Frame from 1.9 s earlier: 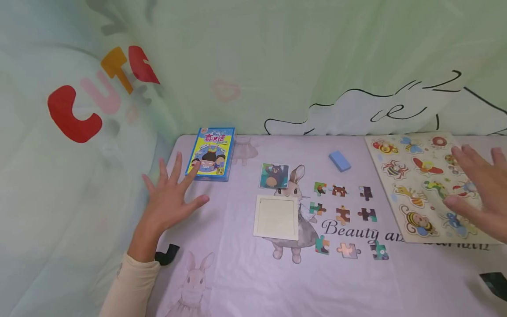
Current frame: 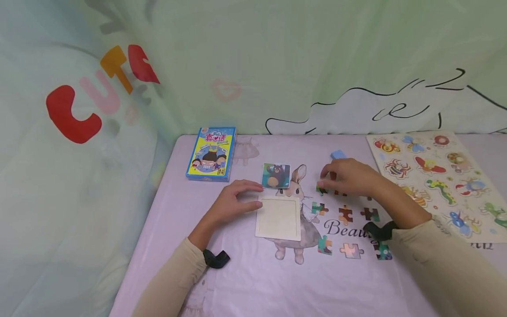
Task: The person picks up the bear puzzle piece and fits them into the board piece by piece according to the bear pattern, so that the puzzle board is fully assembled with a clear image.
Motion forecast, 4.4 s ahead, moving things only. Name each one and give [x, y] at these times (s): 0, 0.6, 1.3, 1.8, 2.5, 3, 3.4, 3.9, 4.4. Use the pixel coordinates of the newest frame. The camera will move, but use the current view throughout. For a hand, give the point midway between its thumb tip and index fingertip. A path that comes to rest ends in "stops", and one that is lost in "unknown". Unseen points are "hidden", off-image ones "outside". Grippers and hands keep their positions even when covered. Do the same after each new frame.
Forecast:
green corner puzzle piece: [322, 188] [321, 187] [321, 186] [321, 187] [296, 185] [279, 192] [271, 201] [269, 205] [267, 206]
left hand: [274, 197] [275, 209] [273, 208] stops
right hand: [331, 182] [331, 187] [332, 186] [333, 186] [309, 182] [294, 189] [286, 196] [284, 200] [281, 202]

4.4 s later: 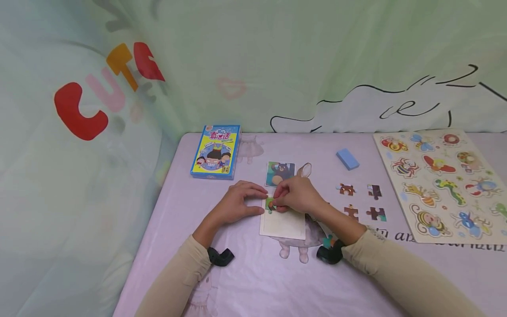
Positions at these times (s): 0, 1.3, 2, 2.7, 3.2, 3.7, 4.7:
right hand: [285, 201] [289, 206] [290, 207] [290, 206] [302, 198] [333, 189] [362, 185]

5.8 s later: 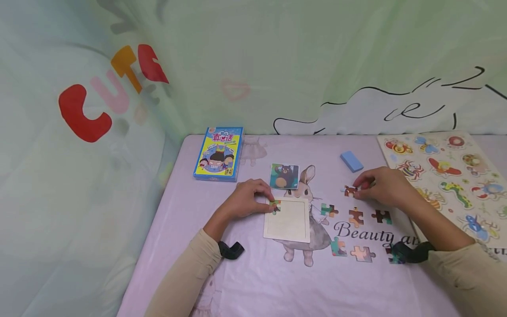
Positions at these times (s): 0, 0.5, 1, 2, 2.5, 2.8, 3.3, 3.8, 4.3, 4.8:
brown bear-face puzzle piece: [350, 191] [350, 191] [347, 192] [323, 195] [306, 197] [299, 199] [291, 202] [286, 206] stops
right hand: [365, 190] [365, 190] [364, 190] [337, 193] [322, 194] [315, 196] [308, 199] [303, 202] stops

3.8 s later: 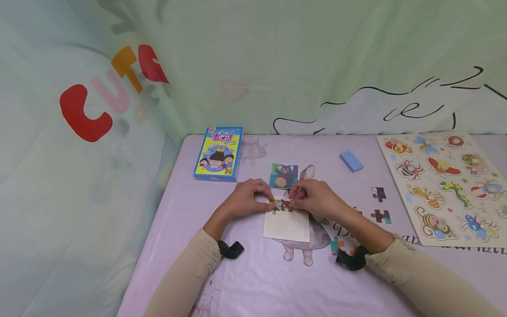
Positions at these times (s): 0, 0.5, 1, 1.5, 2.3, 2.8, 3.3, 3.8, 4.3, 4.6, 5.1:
right hand: [303, 201] [303, 202] [302, 203] [304, 203] [304, 205] [305, 204] [307, 204] [307, 204] [315, 201] [333, 199] [364, 192]

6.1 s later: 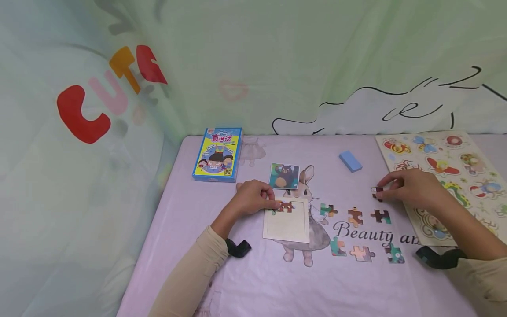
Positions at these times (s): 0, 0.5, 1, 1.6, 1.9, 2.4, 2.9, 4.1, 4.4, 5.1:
dark corner puzzle piece: [379, 193] [378, 192] [378, 193] [379, 192] [378, 192] [369, 195] [350, 200] [305, 208] [301, 207] [297, 208]
right hand: [388, 191] [389, 192] [389, 193] [391, 193] [389, 194] [378, 197] [360, 197] [320, 204] [316, 204] [311, 204]

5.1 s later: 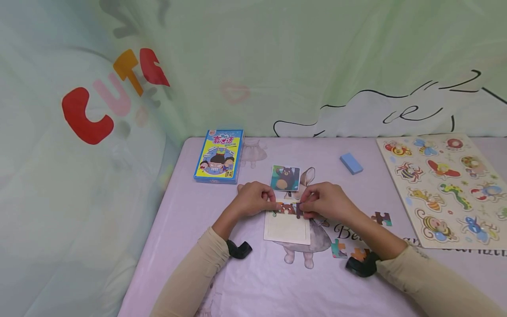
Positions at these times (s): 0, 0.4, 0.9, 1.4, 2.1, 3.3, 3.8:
left hand: [288, 205] [288, 205] [288, 205] [292, 205] [302, 202] [301, 207] [284, 204]

